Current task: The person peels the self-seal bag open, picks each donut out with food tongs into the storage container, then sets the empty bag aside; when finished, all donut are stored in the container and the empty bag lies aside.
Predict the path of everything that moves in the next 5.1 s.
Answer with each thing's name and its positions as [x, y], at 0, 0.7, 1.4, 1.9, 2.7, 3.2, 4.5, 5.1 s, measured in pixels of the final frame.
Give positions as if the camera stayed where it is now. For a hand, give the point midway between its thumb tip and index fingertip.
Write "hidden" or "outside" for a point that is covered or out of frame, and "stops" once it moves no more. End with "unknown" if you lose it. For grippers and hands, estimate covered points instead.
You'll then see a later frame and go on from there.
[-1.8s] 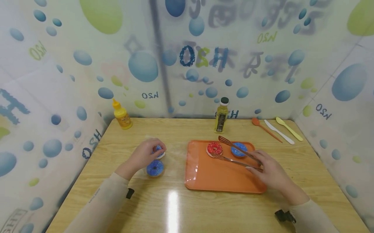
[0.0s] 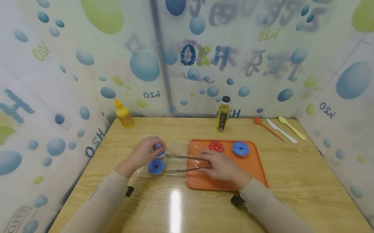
brown food tongs: [189, 164] [182, 165] [187, 164] [202, 164] [238, 169] [264, 176] [275, 171] [239, 164]
blue donut with tan base: [157, 167] [157, 167] [160, 165] [174, 163] [207, 162] [232, 166] [244, 168] [244, 168]
right hand: [193, 165] [185, 165] [190, 165] [205, 166] [242, 171] [268, 179] [280, 175] [243, 168]

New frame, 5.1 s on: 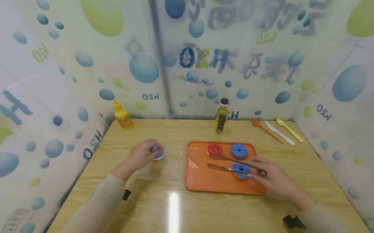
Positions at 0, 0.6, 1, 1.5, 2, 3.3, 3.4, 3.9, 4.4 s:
brown food tongs: [238, 166] [211, 165] [196, 163] [182, 160] [180, 157] [205, 167] [208, 168] [227, 171] [239, 174]
blue donut with white base: [158, 153] [158, 153] [158, 153] [158, 153] [158, 153] [178, 163] [181, 164] [200, 164] [210, 169]
right hand: [242, 170] [215, 168] [201, 167] [187, 163] [183, 159] [208, 169] [212, 170] [233, 174] [244, 177]

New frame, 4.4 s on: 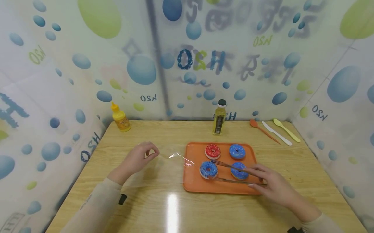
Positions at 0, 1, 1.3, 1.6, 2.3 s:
brown food tongs: [237, 175] [251, 166] [265, 157] [277, 156] [281, 160]
clear self-seal plastic bag: [160, 164] [157, 165] [154, 166] [151, 167] [146, 168]
left hand: [155, 155] [152, 156] [150, 156] [146, 157] [141, 158]
right hand: [243, 178] [257, 172] [272, 166] [284, 165] [288, 169]

